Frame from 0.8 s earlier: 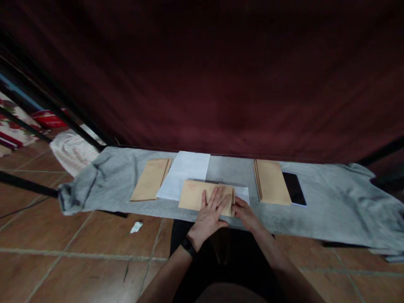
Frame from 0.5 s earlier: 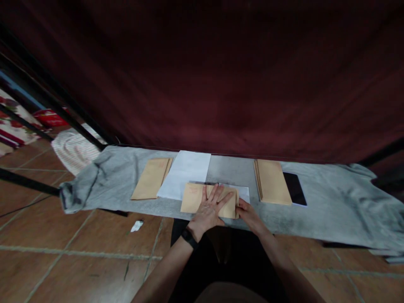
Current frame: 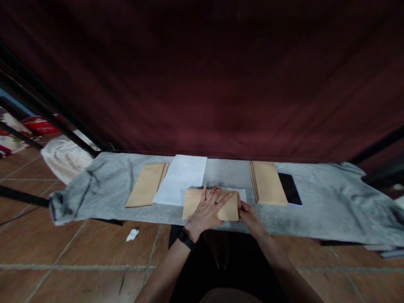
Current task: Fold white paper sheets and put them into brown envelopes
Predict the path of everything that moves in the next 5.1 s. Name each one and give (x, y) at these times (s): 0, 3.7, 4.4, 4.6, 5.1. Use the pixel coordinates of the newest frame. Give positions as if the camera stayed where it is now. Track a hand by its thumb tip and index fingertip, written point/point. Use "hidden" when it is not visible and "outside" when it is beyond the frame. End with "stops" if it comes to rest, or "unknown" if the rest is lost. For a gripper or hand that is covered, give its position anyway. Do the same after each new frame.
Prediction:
brown envelope: (211, 205) (212, 218) (201, 213) stops
folded white paper: (239, 193) (239, 193) (233, 197) (234, 196) (249, 192)
left hand: (224, 223)/(230, 195) (203, 227)/(212, 203) (187, 227)/(189, 203) stops

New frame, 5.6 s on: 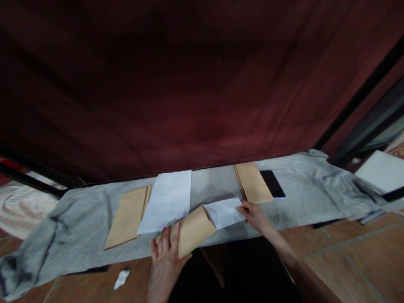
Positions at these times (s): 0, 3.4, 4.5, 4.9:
brown envelope: (193, 231) (217, 196) stops
left hand: (181, 249)/(177, 224) (215, 218)/(211, 207) (222, 194)/(220, 183) (222, 189)/(221, 180)

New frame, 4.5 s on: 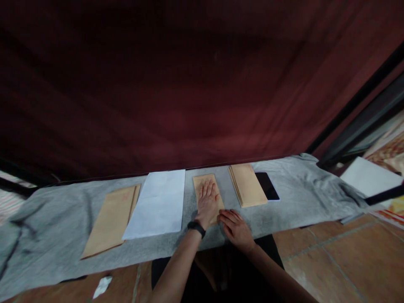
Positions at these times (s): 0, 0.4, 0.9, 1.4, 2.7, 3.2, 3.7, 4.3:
left hand: (217, 196)/(215, 185) (217, 191)/(216, 181) (218, 193)/(217, 183) (221, 207)/(223, 195) (223, 239)/(222, 220) (223, 238)/(222, 220) (220, 239)/(219, 225) (220, 238)/(221, 222)
right hand: (225, 225)/(216, 218) (226, 226)/(216, 218) (226, 226)/(217, 219) (225, 226)/(217, 220) (227, 226)/(221, 223) (226, 225)/(221, 221) (214, 224)/(206, 216) (209, 202)/(202, 194)

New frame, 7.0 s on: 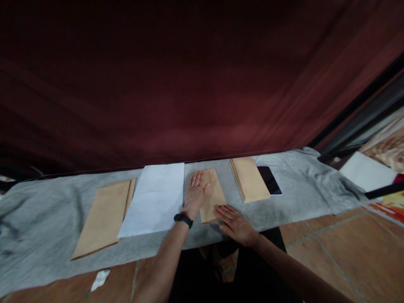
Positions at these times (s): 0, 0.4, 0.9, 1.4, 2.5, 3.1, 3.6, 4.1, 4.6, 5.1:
left hand: (207, 186)/(204, 174) (208, 188)/(206, 177) (212, 206)/(212, 191) (217, 224)/(216, 205) (215, 232)/(217, 215) (215, 232)/(216, 215) (215, 232)/(216, 215) (214, 224)/(216, 212) (211, 209)/(211, 195) (209, 219)/(213, 209)
right hand: (220, 228)/(213, 213) (220, 228)/(213, 213) (220, 228)/(213, 213) (220, 228)/(213, 213) (217, 187)/(215, 176) (214, 182)/(212, 174) (217, 202)/(213, 189) (221, 223)/(215, 207) (221, 222)/(215, 207) (224, 216)/(215, 210)

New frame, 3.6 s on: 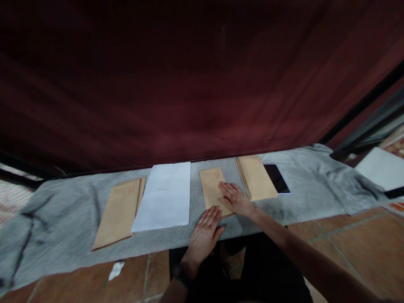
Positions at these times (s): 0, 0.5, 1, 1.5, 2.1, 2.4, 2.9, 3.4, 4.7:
left hand: (221, 229)/(222, 212) (221, 221)/(222, 209) (217, 207)/(217, 193) (215, 217)/(220, 207) (214, 215)/(219, 208) (214, 215)/(219, 208) (213, 215)/(219, 208) (213, 215)/(219, 208) (220, 234)/(223, 216)
right hand: (223, 200)/(219, 187) (227, 220)/(221, 205) (227, 220)/(221, 205) (230, 214)/(221, 207) (224, 225)/(216, 212) (219, 233)/(213, 219) (229, 228)/(223, 215) (237, 225)/(230, 213) (228, 228)/(222, 215)

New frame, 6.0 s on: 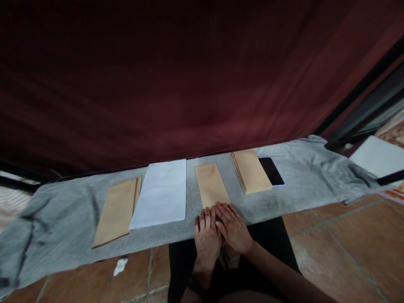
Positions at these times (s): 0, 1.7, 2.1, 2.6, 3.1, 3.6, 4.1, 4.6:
brown envelope: (212, 187) (218, 178) (213, 185) (213, 186) (213, 186) (213, 187) (213, 187) (214, 182)
left hand: (212, 226)/(214, 209) (218, 203)/(212, 195) (213, 205)/(210, 196) (208, 207)/(208, 194) (209, 205)/(209, 196) (209, 203)/(210, 196) (210, 202)/(210, 197) (209, 197)/(209, 192)
right hand: (218, 222)/(214, 208) (223, 200)/(222, 204) (221, 207)/(216, 210) (226, 210)/(220, 198) (226, 210)/(221, 198) (226, 210)/(221, 199) (226, 210)/(220, 200) (221, 192)/(215, 181)

